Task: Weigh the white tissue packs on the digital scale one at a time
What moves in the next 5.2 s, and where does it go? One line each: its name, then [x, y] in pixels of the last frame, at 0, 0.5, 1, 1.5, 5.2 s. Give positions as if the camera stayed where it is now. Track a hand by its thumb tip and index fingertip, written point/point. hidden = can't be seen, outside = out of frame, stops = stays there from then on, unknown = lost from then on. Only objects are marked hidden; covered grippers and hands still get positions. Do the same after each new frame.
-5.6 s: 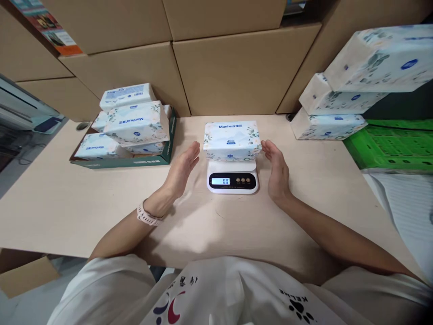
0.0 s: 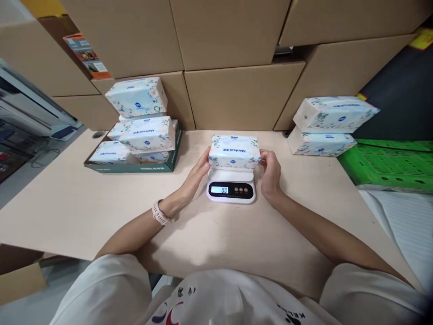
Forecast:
left hand: [212, 161]/[217, 144] [199, 164]/[203, 161] [200, 163]/[205, 162] stops

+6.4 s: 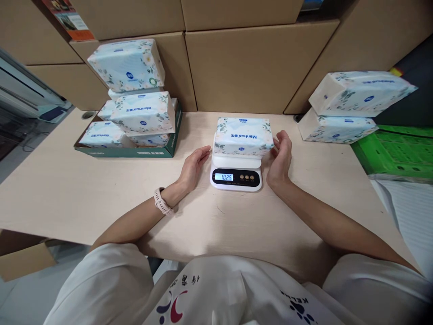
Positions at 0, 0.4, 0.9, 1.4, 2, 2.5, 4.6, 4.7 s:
white floral tissue pack: [244, 136] [244, 136] [244, 136] [244, 135] [121, 57] [130, 87] [123, 85] [123, 85]
white floral tissue pack: [361, 94] [361, 94] [361, 94] [361, 94] [361, 94] [361, 94] [344, 90] [319, 91]
left hand: [202, 148]/[209, 149] [202, 148]/[209, 149] [202, 148]/[209, 149] [222, 142]/[224, 135] [87, 74]/[88, 51] [72, 72]/[64, 64] unknown
right hand: [285, 138]/[277, 131] [285, 137]/[274, 132] [283, 138]/[273, 134] [277, 139]/[264, 140] [159, 72]/[160, 53] [147, 90]/[154, 76] [407, 77]/[384, 82] [370, 82]/[357, 86]

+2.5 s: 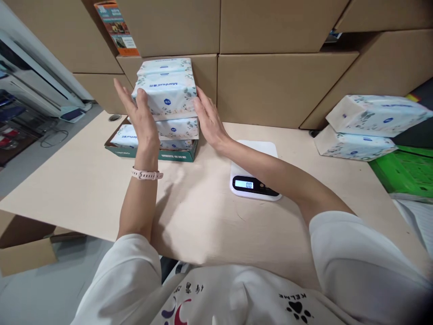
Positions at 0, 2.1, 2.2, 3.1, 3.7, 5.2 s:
white floral tissue pack: [377, 116] [363, 110] [342, 109] [263, 148] stops
right hand: [186, 99]/[187, 87] [427, 102]/[404, 105] [391, 105]/[379, 108] [304, 155]/[288, 161] [304, 152]/[288, 150] [299, 150]/[285, 151]

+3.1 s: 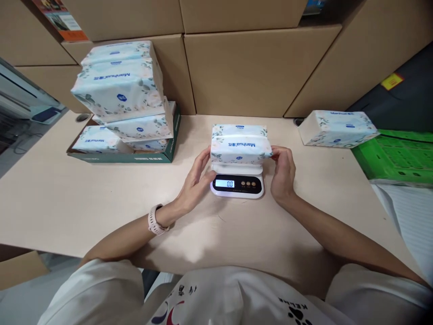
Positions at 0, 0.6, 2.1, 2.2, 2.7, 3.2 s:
left hand: [217, 170]/[214, 148] [200, 163]/[199, 156] [203, 170]/[199, 158] [203, 170]/[200, 158] [201, 167]/[199, 158] [201, 167]/[198, 158]
right hand: [282, 150]/[268, 156] [284, 145]/[270, 143] [279, 144]/[267, 144] stops

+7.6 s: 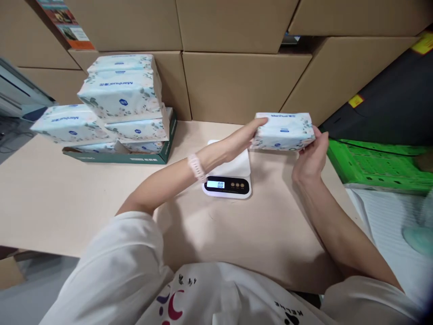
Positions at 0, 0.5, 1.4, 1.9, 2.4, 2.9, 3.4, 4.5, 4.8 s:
white floral tissue pack: [283, 131] [230, 152] [233, 153] [233, 153] [233, 153] [233, 153] [233, 153] [231, 151] [210, 135]
right hand: [327, 134]/[305, 129] [260, 158]/[250, 145] [275, 155]/[264, 152] [274, 155]/[263, 152] [273, 154]/[262, 152] [272, 155]/[261, 152] [271, 155]/[261, 152] [256, 163]/[250, 151] [241, 195]/[248, 150]

